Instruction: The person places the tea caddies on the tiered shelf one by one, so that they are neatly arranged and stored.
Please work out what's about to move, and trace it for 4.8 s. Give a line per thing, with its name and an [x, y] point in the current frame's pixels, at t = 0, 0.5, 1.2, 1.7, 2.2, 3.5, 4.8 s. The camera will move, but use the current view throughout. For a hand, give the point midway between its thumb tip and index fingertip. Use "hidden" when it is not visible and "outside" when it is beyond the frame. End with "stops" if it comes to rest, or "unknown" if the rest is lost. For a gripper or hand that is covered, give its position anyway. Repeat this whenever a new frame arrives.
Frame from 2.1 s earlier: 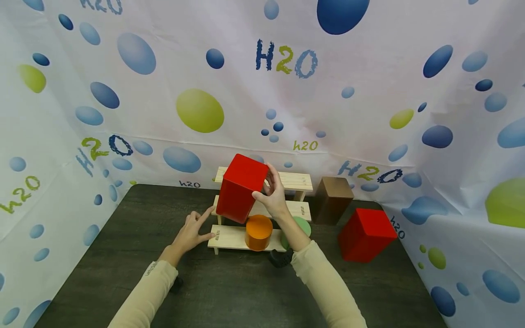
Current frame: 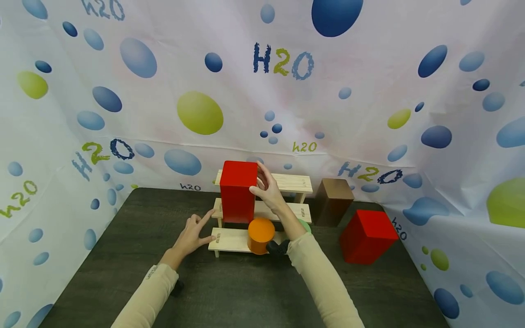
right hand: [254, 173] [254, 174] [272, 177] [295, 189] [309, 206] [355, 226] [388, 235]

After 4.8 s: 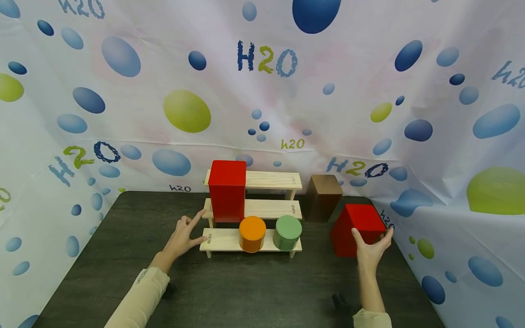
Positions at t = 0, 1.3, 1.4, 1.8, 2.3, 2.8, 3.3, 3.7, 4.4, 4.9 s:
tall red rectangular tea caddy: [358, 230] [358, 228] [358, 228] [358, 229] [359, 229] [359, 225] [359, 217] [357, 210] [342, 196] [331, 191]
right hand: [375, 228] [372, 226] [371, 227] [371, 226] [373, 227] [375, 222] [377, 215] [378, 207] [369, 192] [359, 185]

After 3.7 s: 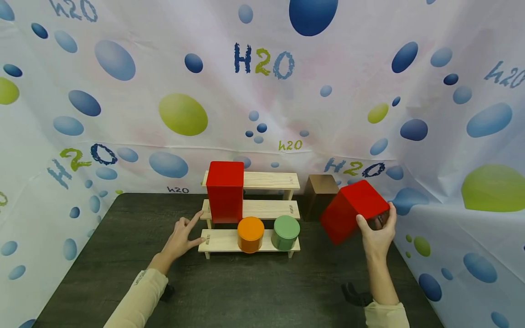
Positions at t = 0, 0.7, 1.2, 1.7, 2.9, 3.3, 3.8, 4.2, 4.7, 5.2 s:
tall red rectangular tea caddy: [354, 211] [339, 198] [329, 193] [321, 185] [304, 176] [302, 173] [298, 170] [294, 168] [292, 166] [290, 165]
right hand: [374, 207] [366, 193] [356, 186] [347, 176] [326, 161] [323, 157] [317, 153] [314, 150] [311, 146] [308, 145]

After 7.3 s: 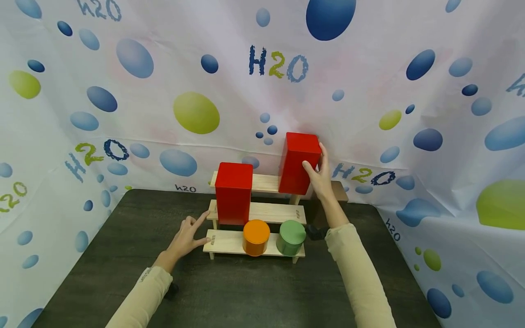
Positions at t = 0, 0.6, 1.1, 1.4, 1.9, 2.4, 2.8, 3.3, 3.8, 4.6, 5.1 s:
right hand: [312, 152] [313, 153] [319, 162] [323, 171] [326, 182] [332, 189] [335, 192] [336, 193] [338, 195] [337, 196] [340, 201]

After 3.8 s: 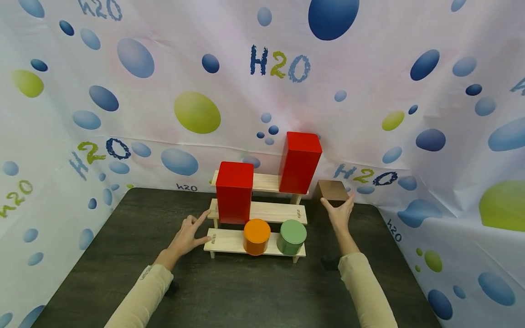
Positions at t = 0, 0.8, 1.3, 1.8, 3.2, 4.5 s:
tall bronze rectangular tea caddy: [327, 202] [327, 202] [329, 204] [329, 204] [332, 205] [332, 215]
right hand: [339, 195] [338, 196] [341, 201] [335, 197] [341, 200] [346, 209]

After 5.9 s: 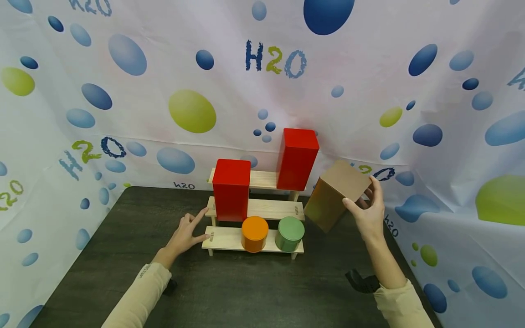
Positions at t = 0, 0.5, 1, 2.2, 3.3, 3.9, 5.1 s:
tall bronze rectangular tea caddy: [336, 196] [322, 194] [305, 180] [279, 146] [268, 122] [264, 121] [259, 137]
right hand: [357, 186] [345, 180] [330, 158] [304, 121] [288, 98] [282, 100] [270, 115]

